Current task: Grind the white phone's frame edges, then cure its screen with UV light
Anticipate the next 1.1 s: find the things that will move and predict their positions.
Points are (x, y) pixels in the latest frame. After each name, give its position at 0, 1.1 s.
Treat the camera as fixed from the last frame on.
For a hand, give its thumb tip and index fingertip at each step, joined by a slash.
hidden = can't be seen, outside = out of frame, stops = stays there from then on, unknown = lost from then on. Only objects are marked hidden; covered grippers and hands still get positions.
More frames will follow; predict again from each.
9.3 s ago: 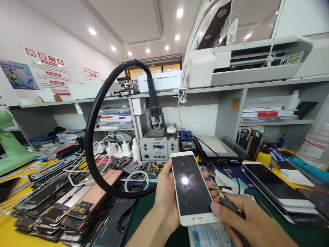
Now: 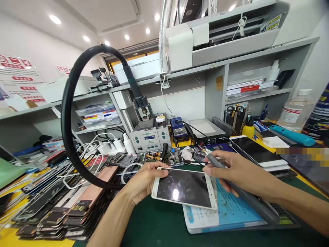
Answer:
white smartphone: (184, 187) (190, 193)
left hand: (172, 173)/(171, 170) (182, 188)/(176, 188)

